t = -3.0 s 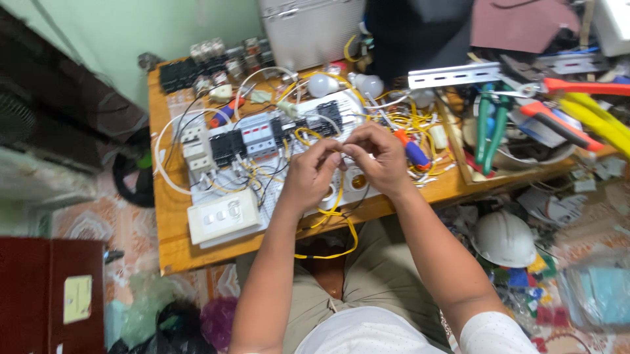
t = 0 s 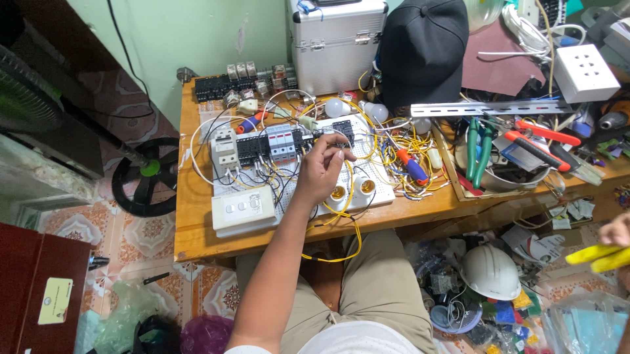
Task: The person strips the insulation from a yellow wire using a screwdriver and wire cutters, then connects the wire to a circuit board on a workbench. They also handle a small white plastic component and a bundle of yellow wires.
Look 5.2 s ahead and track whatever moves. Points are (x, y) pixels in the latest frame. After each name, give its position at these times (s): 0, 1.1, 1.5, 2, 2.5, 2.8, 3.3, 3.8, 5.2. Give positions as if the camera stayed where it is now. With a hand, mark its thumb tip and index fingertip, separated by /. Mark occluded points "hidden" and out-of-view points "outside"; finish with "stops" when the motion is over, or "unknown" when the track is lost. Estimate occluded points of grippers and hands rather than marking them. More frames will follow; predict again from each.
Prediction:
yellow-handled crimping pliers: (600, 258) (399, 145) (400, 146) (397, 150) (399, 151) (403, 154) (393, 145) (395, 149) (614, 65)
yellow wire: (346, 216) (341, 214) (342, 213) (342, 212) (342, 212) (341, 212) (343, 213) (345, 215) (359, 211)
small metal crimp terminal: (352, 157) (336, 146) (339, 147) (338, 149) (337, 150) (339, 150) hidden hidden (347, 132)
left hand: (342, 153)/(347, 142) (334, 159)/(335, 146) (337, 160)/(337, 144) (335, 159)/(337, 148) (336, 160)/(337, 148) (338, 159)/(339, 146) (327, 153)/(327, 139) (331, 157)/(332, 141) (342, 148)/(344, 133)
right hand: outside/(613, 229) (428, 174)/(402, 128) (430, 173)/(400, 130) (426, 167)/(402, 126) (422, 164)/(413, 135) (427, 165)/(424, 148) (443, 160)/(437, 140) (430, 165)/(437, 154) (594, 89)/(628, 72)

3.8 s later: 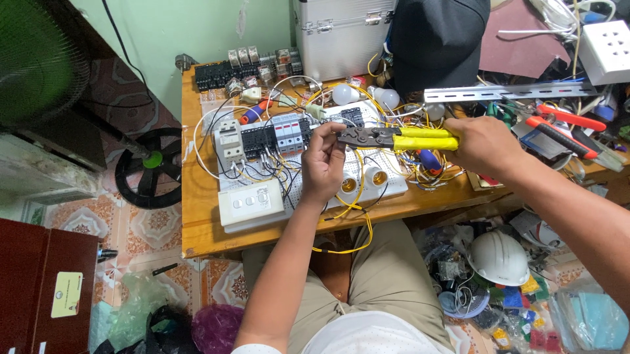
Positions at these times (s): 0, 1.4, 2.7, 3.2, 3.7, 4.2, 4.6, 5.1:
yellow-handled crimping pliers: (408, 138) outside (626, 49) stops
yellow wire: (358, 208) (372, 203) (377, 213) (356, 216) (315, 245) (338, 225) (371, 231) (380, 222)
small metal crimp terminal: hidden (359, 121) (387, 166) (387, 205) hidden hidden hidden hidden
left hand: (343, 148)/(344, 130) (354, 138)/(356, 121) (379, 172)/(374, 161) (383, 204)/(387, 201) (423, 267)/(433, 265) (414, 263)/(431, 256) (374, 212)/(371, 192) (396, 202)/(396, 194)
right hand: (444, 154)/(452, 142) (623, 70)/outside (397, 165)/(397, 163) (390, 207)/(394, 216) (327, 238)/(305, 223) (360, 212)/(348, 205) (379, 208)/(375, 203) (394, 203)/(389, 188)

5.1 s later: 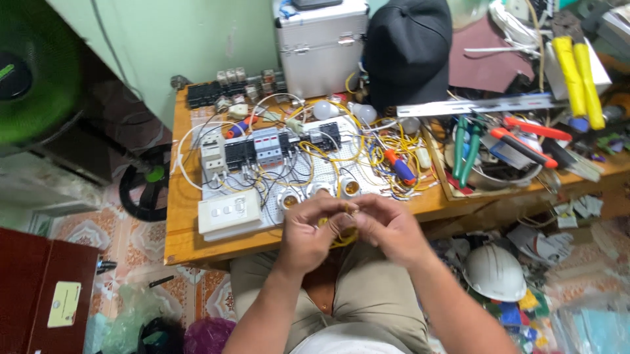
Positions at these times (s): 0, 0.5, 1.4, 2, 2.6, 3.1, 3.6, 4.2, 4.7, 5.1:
red-handled cutting snips: (513, 133) (516, 130) (526, 113) (484, 155) (384, 192) (369, 203) (368, 208) (373, 206) (380, 211) (368, 211)
yellow wire: (342, 232) (333, 221) (325, 221) (320, 225) (343, 227) (336, 222) (340, 227) (344, 226) (333, 218) (340, 229)
left hand: (351, 212)/(351, 204) (335, 160)/(336, 155) (326, 155)/(329, 151) (313, 166)/(313, 164) (341, 176)/(346, 173) (340, 188)/(343, 185) (342, 193)/(344, 192) (345, 193)/(350, 192) (365, 223)/(352, 199) (355, 203)/(343, 187)
right hand: (359, 214)/(355, 199) (495, 144)/(521, 113) (514, 144)/(522, 96) (463, 188)/(478, 125) (379, 213)/(368, 165) (354, 216)/(354, 176) (354, 220)/(353, 181) (358, 220)/(357, 182) (361, 228)/(358, 186) (357, 234)/(360, 183)

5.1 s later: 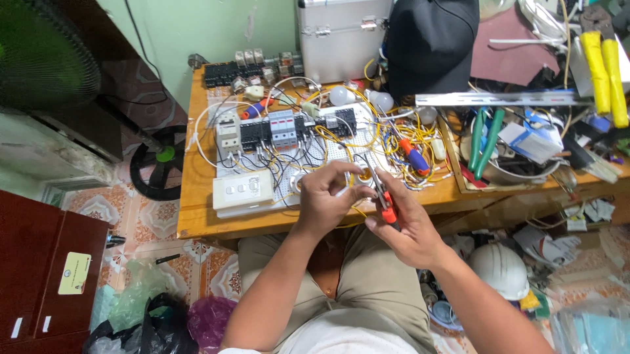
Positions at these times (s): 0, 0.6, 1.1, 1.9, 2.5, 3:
red-handled cutting snips: (384, 199) (416, 177) (528, 103) (520, 125) stops
yellow wire: (354, 214) (342, 217) (342, 214) (340, 213) (335, 216) (337, 218)
left hand: (371, 189)/(360, 173) (335, 160)/(336, 160) (343, 149)/(340, 149) (343, 152)/(340, 154) stops
right hand: (371, 221)/(378, 170) (408, 173)/(409, 146) (509, 121)/(527, 79) (407, 127)/(400, 111) (395, 115)/(392, 111) (383, 117)/(376, 109)

